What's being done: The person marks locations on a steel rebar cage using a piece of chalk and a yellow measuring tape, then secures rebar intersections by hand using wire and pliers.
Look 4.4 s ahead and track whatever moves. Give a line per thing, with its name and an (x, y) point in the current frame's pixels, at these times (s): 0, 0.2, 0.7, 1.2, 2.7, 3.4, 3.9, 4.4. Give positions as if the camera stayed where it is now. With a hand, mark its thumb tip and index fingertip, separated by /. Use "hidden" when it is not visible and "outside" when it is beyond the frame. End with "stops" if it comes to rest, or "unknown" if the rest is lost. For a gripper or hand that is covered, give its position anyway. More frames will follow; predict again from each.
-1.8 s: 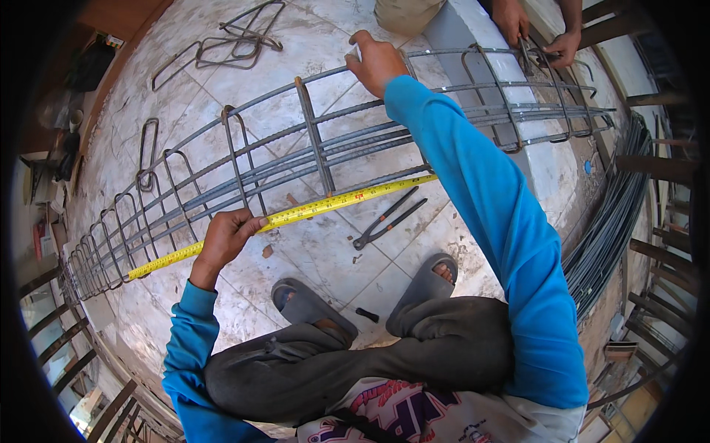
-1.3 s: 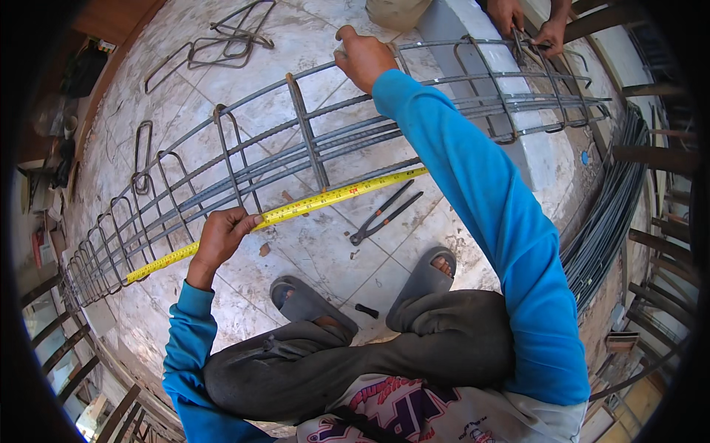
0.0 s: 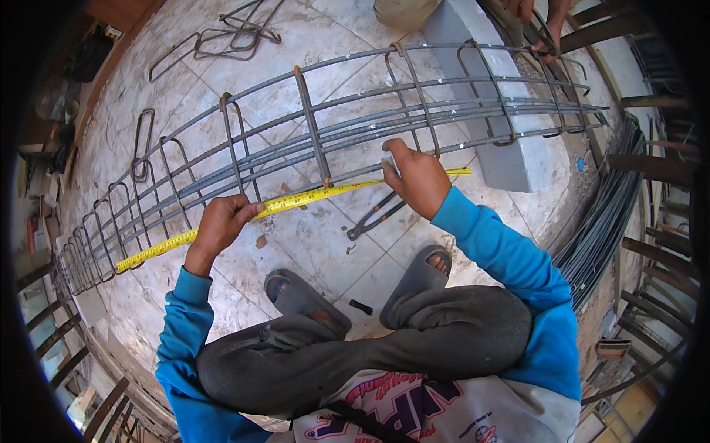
yellow measuring tape strip: (277, 205) (279, 207) (278, 228) (228, 223) (230, 224) (228, 224) (221, 227) (218, 227)
small white marking chalk container: (390, 164) (392, 178) (484, 107) (431, 141) (308, 46) (296, 62) (267, 71) (272, 97)
left hand: (263, 207)/(246, 218) (263, 209)/(247, 217) (245, 232)/(232, 235) (189, 241)/(178, 252) (208, 232)/(198, 238) stops
right hand: (387, 166)/(390, 148) (392, 183)/(395, 165) (481, 104)/(483, 93) (431, 135)/(434, 122) (300, 48)/(309, 31) (290, 64)/(296, 47) (263, 78)/(271, 59) (271, 103)/(275, 84)

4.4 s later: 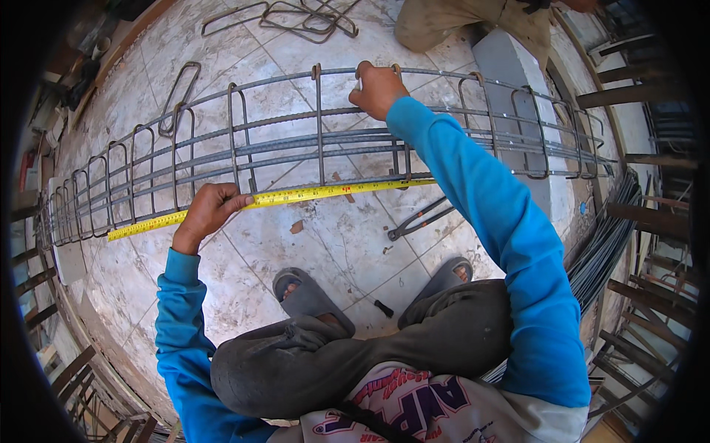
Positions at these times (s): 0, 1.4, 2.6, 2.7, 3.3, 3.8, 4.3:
yellow measuring tape strip: (266, 199) hidden (267, 204) (268, 204) (249, 127) (251, 101) (250, 95)
small white marking chalk container: (359, 84) (364, 122) (375, 193) (383, 152) (500, 89) (470, 102) (401, 56)
right hand: (358, 90)/(364, 73) (365, 131)/(369, 112) (374, 201)/(376, 178) (384, 157)/(388, 135) (503, 88)/(504, 83) (470, 100)/(472, 94) (402, 54)/(412, 45)

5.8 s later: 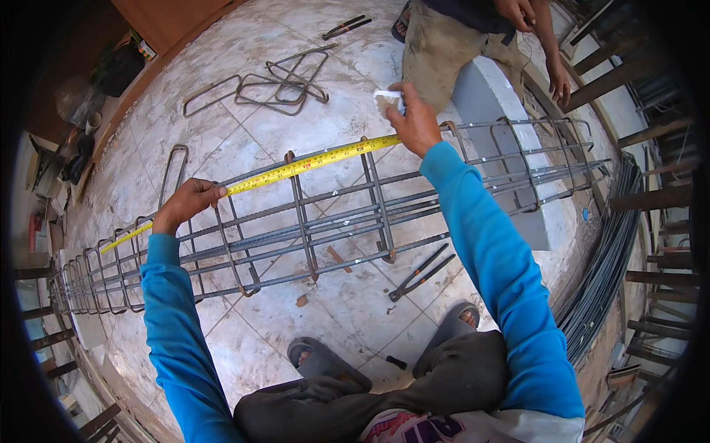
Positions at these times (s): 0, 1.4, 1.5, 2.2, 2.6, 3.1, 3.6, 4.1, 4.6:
yellow measuring tape strip: (238, 187) (256, 181) (254, 181) (247, 188) (242, 191) (246, 190) (255, 181) (256, 180) (260, 176)
small white marking chalk container: (388, 102) (352, 137) (348, 138) hidden hidden (346, 100) (439, 102) (414, 97) (431, 101)
left hand: (229, 191)/(216, 206) (252, 189)/(274, 174) (252, 189)/(274, 174) (255, 192)/(279, 178) (258, 191)/(280, 178) (257, 192)/(279, 178) (254, 190)/(274, 176) (253, 191)/(268, 176) (252, 191)/(267, 177)
right hand: (385, 109)/(390, 94) (350, 139)/(354, 122) (345, 141)/(350, 124) (335, 153)/(336, 134) (331, 153)/(334, 145) (347, 100)/(335, 96) (440, 108)/(443, 87) (414, 103)/(417, 86) (433, 105)/(436, 90)

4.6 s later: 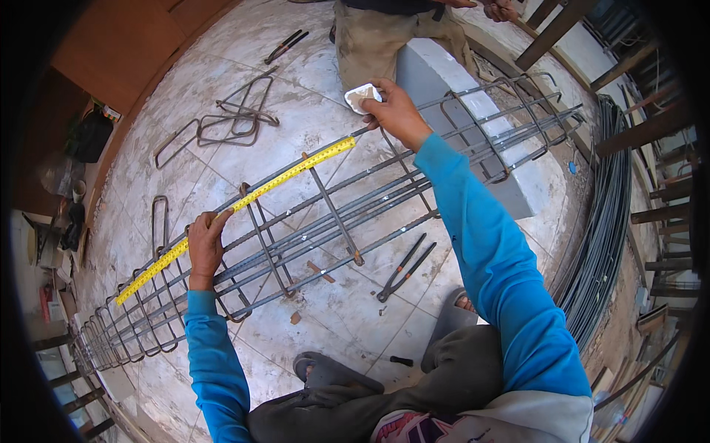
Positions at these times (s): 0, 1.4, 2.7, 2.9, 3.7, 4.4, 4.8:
yellow measuring tape strip: (225, 212) (195, 221) (221, 218) (221, 219) (222, 223) (214, 253) (195, 268)
small white marking chalk container: (362, 99) (360, 167) (376, 154) (378, 124) (286, 154) (287, 154) (292, 163)
left hand: (222, 227)/(231, 210) (134, 244)/(140, 237) (238, 217)/(226, 210) (239, 217)/(227, 210) (240, 220)/(228, 213) (218, 260)/(206, 255) (191, 282)/(182, 281)
right hand: (363, 103)/(366, 86) (347, 156)/(346, 163) (365, 136)/(367, 154) (371, 126)/(376, 113) (284, 163)/(285, 147) (288, 163)/(287, 150) (291, 172)/(291, 156)

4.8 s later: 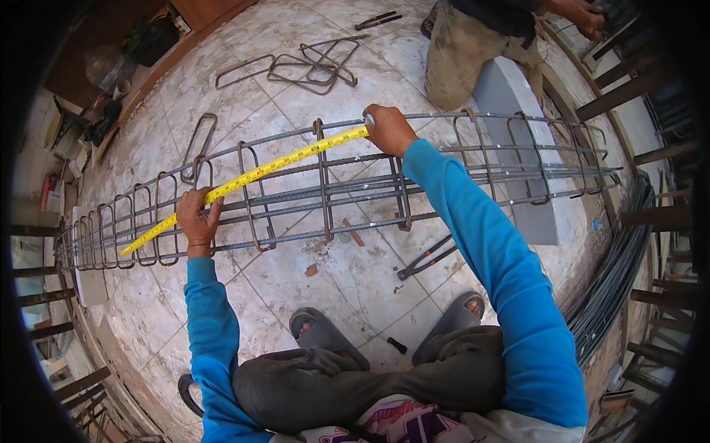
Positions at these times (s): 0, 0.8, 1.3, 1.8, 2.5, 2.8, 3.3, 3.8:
yellow measuring tape strip: (235, 184) (229, 184) (307, 249) (309, 248) (304, 246) (303, 245) stops
small white marking chalk container: (369, 120) (373, 140) (485, 135) (474, 148) (417, 180) (396, 207) (391, 212) (395, 191)
left hand: (225, 197)/(215, 192) (235, 187)/(223, 186) (319, 255)/(303, 247) (315, 254)/(300, 246) unknown
right hand: (367, 127)/(371, 113) (369, 147)/(375, 134) (483, 132)/(484, 122) (470, 146)/(472, 135) (413, 185)/(414, 168) (390, 213)/(388, 193) (388, 218)/(386, 199) (389, 201)/(380, 177)

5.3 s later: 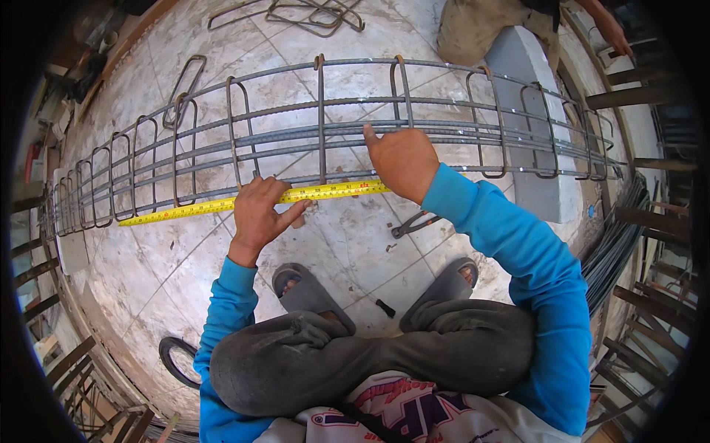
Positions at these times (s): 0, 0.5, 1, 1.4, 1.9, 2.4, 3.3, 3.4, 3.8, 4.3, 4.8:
yellow measuring tape strip: (284, 196) (280, 197) (280, 197) (286, 196) (294, 195) (288, 194) (284, 195) (285, 195) (285, 194) (282, 204) (278, 260)
small white marking chalk container: hidden hidden hidden (414, 75) (439, 89) (394, 83) (380, 112) (382, 118) (386, 141) (387, 199) (421, 244)
left hand: (309, 204)/(289, 194) (308, 205)/(290, 195) (307, 205)/(289, 195) (305, 204)/(288, 196) (307, 201)/(288, 192) (305, 200)/(287, 194) (306, 200)/(287, 193) (307, 200)/(288, 193) (307, 200)/(288, 193) (304, 212)/(287, 204) (295, 269)/(283, 262)
right hand: (387, 156)/(368, 129) (413, 195)/(395, 166) (399, 190)/(382, 156) (409, 74)/(417, 60) (433, 87)/(437, 73) (386, 90)/(398, 71) (375, 117)/(383, 98) (380, 126)/(389, 108) (383, 148)/(388, 127) (387, 208)/(385, 183) (422, 250)/(415, 234)

